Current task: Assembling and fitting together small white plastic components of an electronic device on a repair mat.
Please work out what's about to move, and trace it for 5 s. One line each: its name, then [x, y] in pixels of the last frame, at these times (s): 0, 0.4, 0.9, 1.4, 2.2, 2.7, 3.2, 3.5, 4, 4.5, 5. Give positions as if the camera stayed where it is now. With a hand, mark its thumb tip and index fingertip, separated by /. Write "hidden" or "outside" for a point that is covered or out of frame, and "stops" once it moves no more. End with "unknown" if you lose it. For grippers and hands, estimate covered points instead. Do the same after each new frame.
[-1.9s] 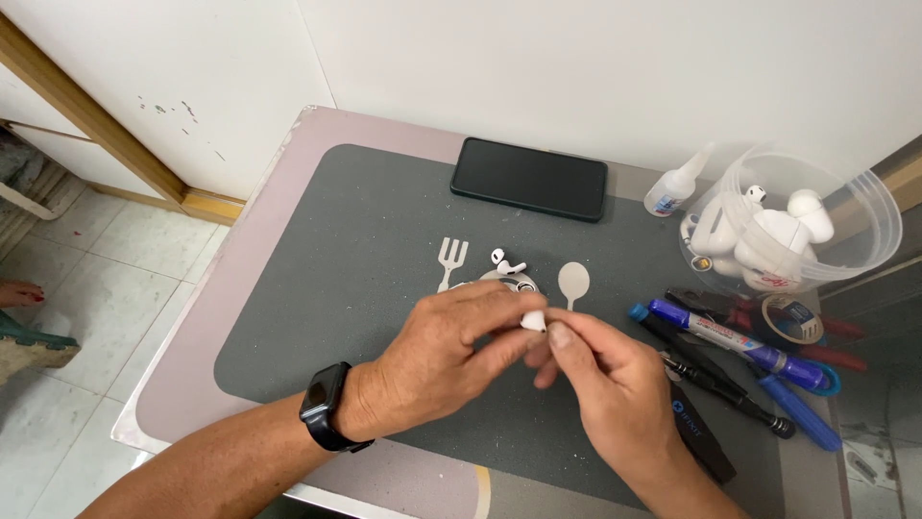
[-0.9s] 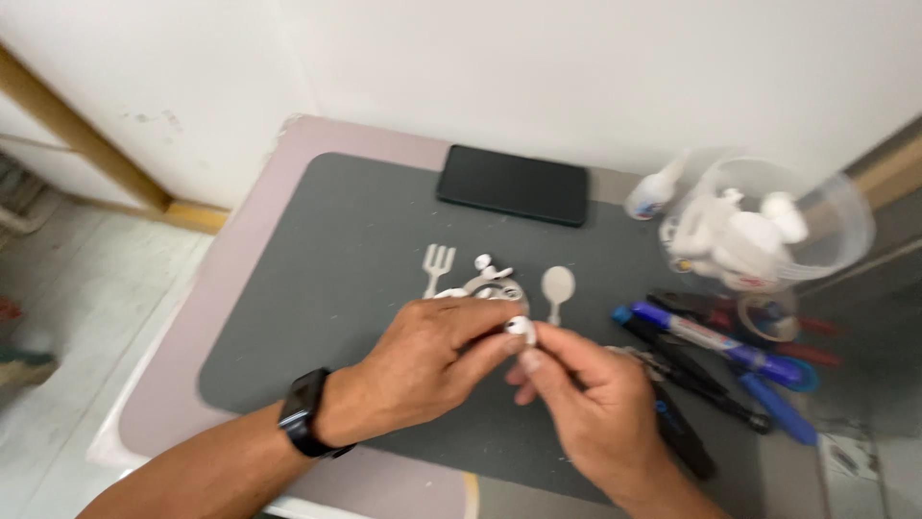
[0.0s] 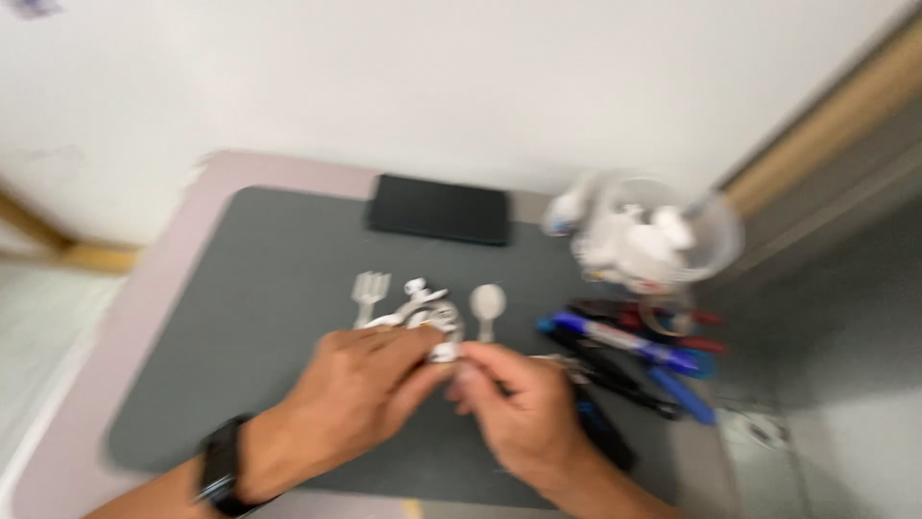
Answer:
white wireless earbud: [445, 350] [583, 243] hidden hidden hidden hidden hidden hidden hidden hidden hidden
white wireless earbud: [422, 293] [422, 293] [422, 293] [422, 293] [432, 300] [433, 312] stops
left hand: [444, 367]/[439, 354] [439, 388]/[436, 382] [370, 279]/[374, 288] [402, 297]/[425, 263] [419, 301]/[430, 290] [423, 334]/[428, 306] [420, 330]/[431, 312] [423, 330]/[429, 317] [424, 330]/[428, 319] [422, 326]/[428, 308] [421, 331]/[430, 311]
right hand: [463, 368]/[450, 355] [599, 268]/[593, 259] [577, 398]/[598, 438] [550, 399]/[524, 361] [443, 318]/[437, 284] [445, 324]/[443, 305] [444, 334]/[438, 319] [440, 333]/[436, 321] [438, 332]/[431, 315] stops

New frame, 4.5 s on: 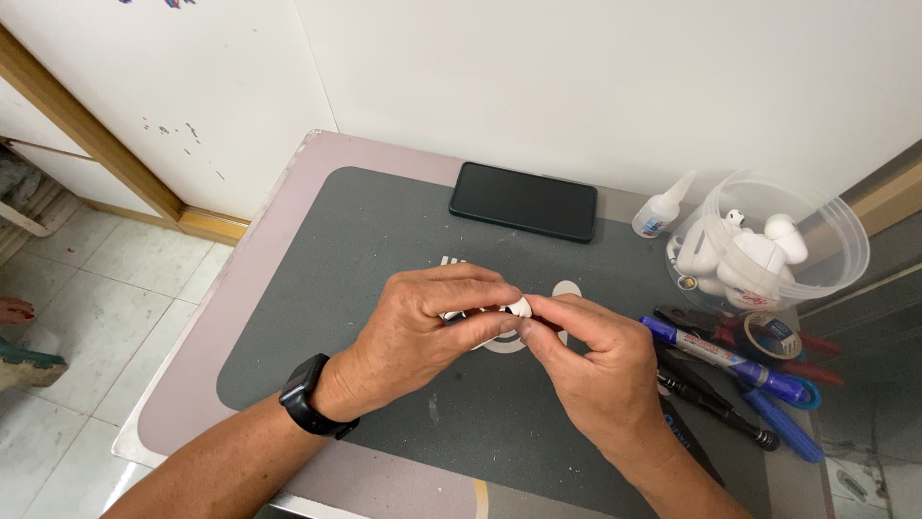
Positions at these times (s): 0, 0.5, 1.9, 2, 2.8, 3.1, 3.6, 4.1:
white wireless earbud: [520, 307] [523, 310] [526, 295] [527, 296] [516, 310] [513, 313] [516, 326] [520, 310]
left hand: [516, 318]/[522, 300] [514, 322]/[525, 303] [519, 309]/[534, 291] [530, 319]/[536, 291] [508, 329]/[523, 298] [511, 329]/[523, 308] [508, 345]/[526, 313] [508, 321]/[529, 298]
right hand: [523, 324]/[518, 306] [526, 321]/[520, 301] [534, 309]/[521, 289] [538, 313]/[528, 290] [526, 326]/[513, 299] [526, 331]/[512, 309] [527, 336]/[518, 314] [532, 327]/[514, 310]

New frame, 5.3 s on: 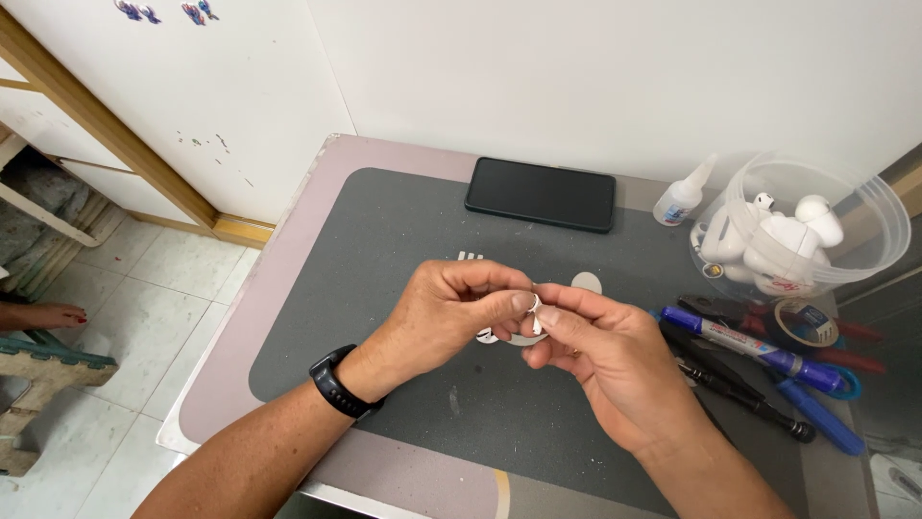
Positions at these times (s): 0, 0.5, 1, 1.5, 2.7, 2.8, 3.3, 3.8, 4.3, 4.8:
left hand: [529, 299]/[540, 301] [534, 303]/[532, 308] [526, 294]/[532, 305] [513, 290]/[527, 278] [516, 320]/[546, 298] [519, 323]/[545, 299] [526, 324]/[544, 303] [516, 311]/[534, 298] [516, 321]/[532, 298] [516, 321]/[530, 308]
right hand: [543, 314]/[520, 294] [545, 308]/[530, 298] [541, 313]/[524, 299] [543, 320]/[522, 306] [543, 324]/[521, 313] [543, 325]/[519, 314] [542, 324]/[521, 308] [540, 324]/[522, 303] [534, 326]/[532, 302] [534, 332]/[532, 311]

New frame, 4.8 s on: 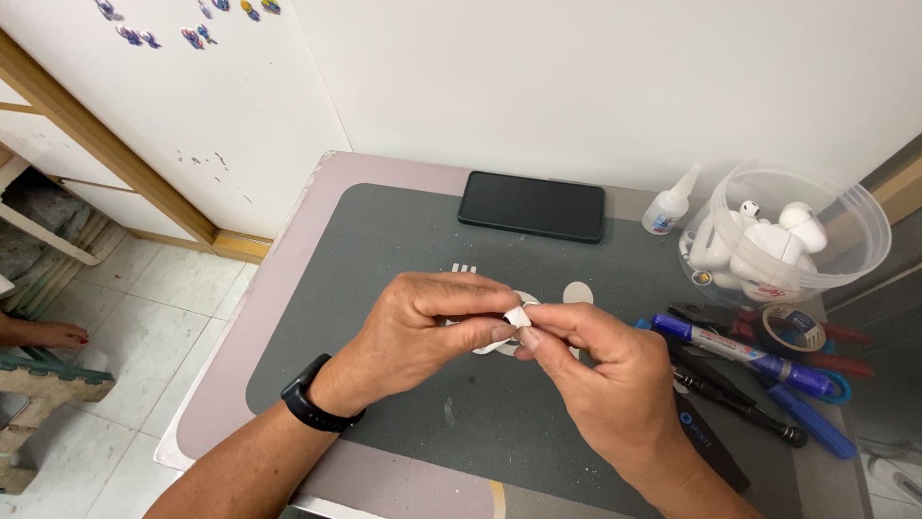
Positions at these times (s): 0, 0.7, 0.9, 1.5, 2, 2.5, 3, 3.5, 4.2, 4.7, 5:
white wireless earbud: [517, 317] [522, 315] [523, 317] [528, 316] [524, 313] [526, 312] [520, 315] [518, 318] [509, 324] [510, 319] [773, 178]
left hand: [508, 327]/[522, 314] [509, 331]/[523, 303] [504, 326]/[523, 306] [515, 332]/[528, 304] [519, 325]/[528, 309] [522, 333]/[533, 296] [517, 341]/[531, 300] [513, 340]/[529, 302] [504, 334]/[515, 323] [487, 323]/[502, 301] [478, 293]/[487, 265]
right hand: [528, 338]/[525, 318] [533, 334]/[528, 314] [532, 336]/[531, 316] [534, 332]/[531, 314] [534, 339]/[531, 306] [534, 326]/[510, 319] [530, 328]/[506, 343] [528, 329]/[506, 358] [511, 339]/[505, 372] [538, 327]/[529, 321] [781, 184]/[762, 195]

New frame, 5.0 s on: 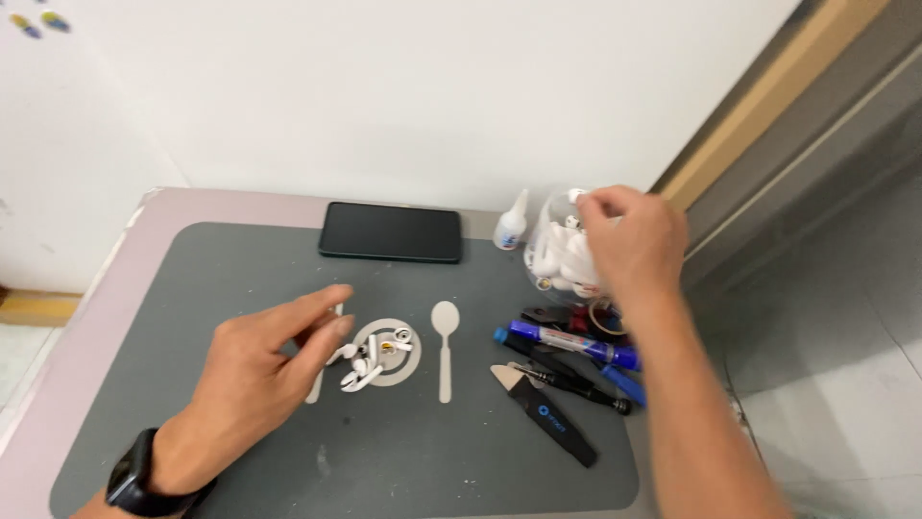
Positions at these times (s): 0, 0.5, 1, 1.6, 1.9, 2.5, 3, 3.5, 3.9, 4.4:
white wireless earbud: [578, 196] hidden hidden hidden hidden hidden hidden hidden [561, 216] [561, 216]
open white earbud body with stem: [392, 346] [392, 346] [390, 340] [375, 341] [379, 349] [384, 334] [386, 326] [391, 324] [399, 317] [417, 317]
white earbud speaker cap: [403, 334] [403, 334] [403, 334] [406, 334] [407, 334] [408, 321] [408, 312] stops
left hand: [340, 328]/[346, 298] [320, 304]/[333, 297] [300, 316]/[293, 345] [363, 348]/[373, 337] [366, 340]/[380, 339] [384, 316]/[394, 299] [388, 329]/[380, 335] [373, 327]/[369, 341] [383, 321]/[380, 332] [415, 332]/[420, 333]
right hand: [584, 200]/[575, 210] [442, 340]/[432, 321] [413, 338]/[411, 336] [418, 350]/[414, 344] [419, 352]/[408, 321] [457, 293]/[457, 292] [431, 317]/[437, 293] [430, 334]/[432, 308] [430, 331]/[429, 304] [424, 326]/[418, 302]

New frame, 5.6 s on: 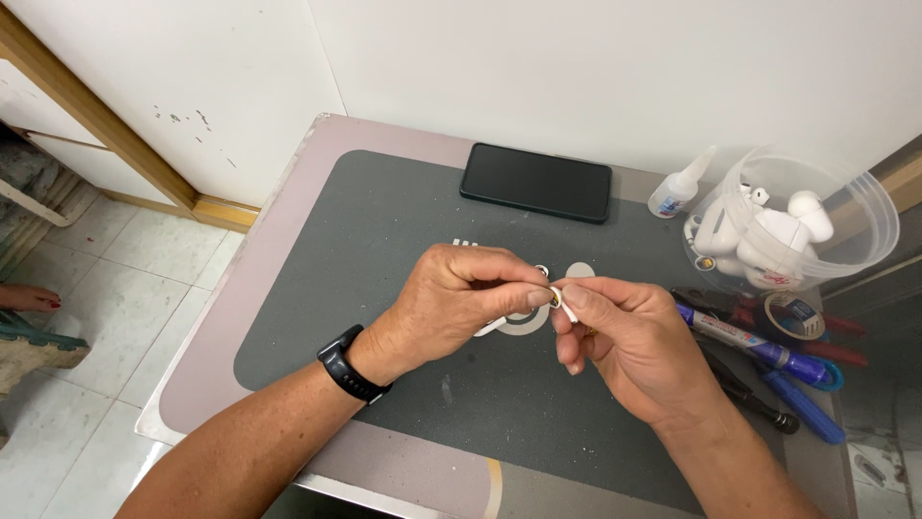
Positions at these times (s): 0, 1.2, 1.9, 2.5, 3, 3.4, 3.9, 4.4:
open white earbud body with stem: [559, 301] [552, 300] [541, 305] [605, 246] [574, 263] [565, 268] [575, 267] [573, 268]
white earbud speaker cap: [542, 270] [542, 270] [542, 270] [545, 269] [539, 247] [551, 252] [570, 258] [572, 259]
left hand: [542, 293]/[552, 275] [544, 302]/[552, 289] [537, 300]/[544, 296] [539, 279]/[535, 275] [541, 258]/[546, 244] [539, 236]/[548, 212] [568, 268]/[578, 240] [571, 271]/[580, 245]
right hand: [572, 292]/[545, 284] [560, 308]/[531, 308] [551, 312]/[524, 312] [613, 254]/[605, 238] [581, 272]/[575, 255] [572, 279]/[564, 261] stops

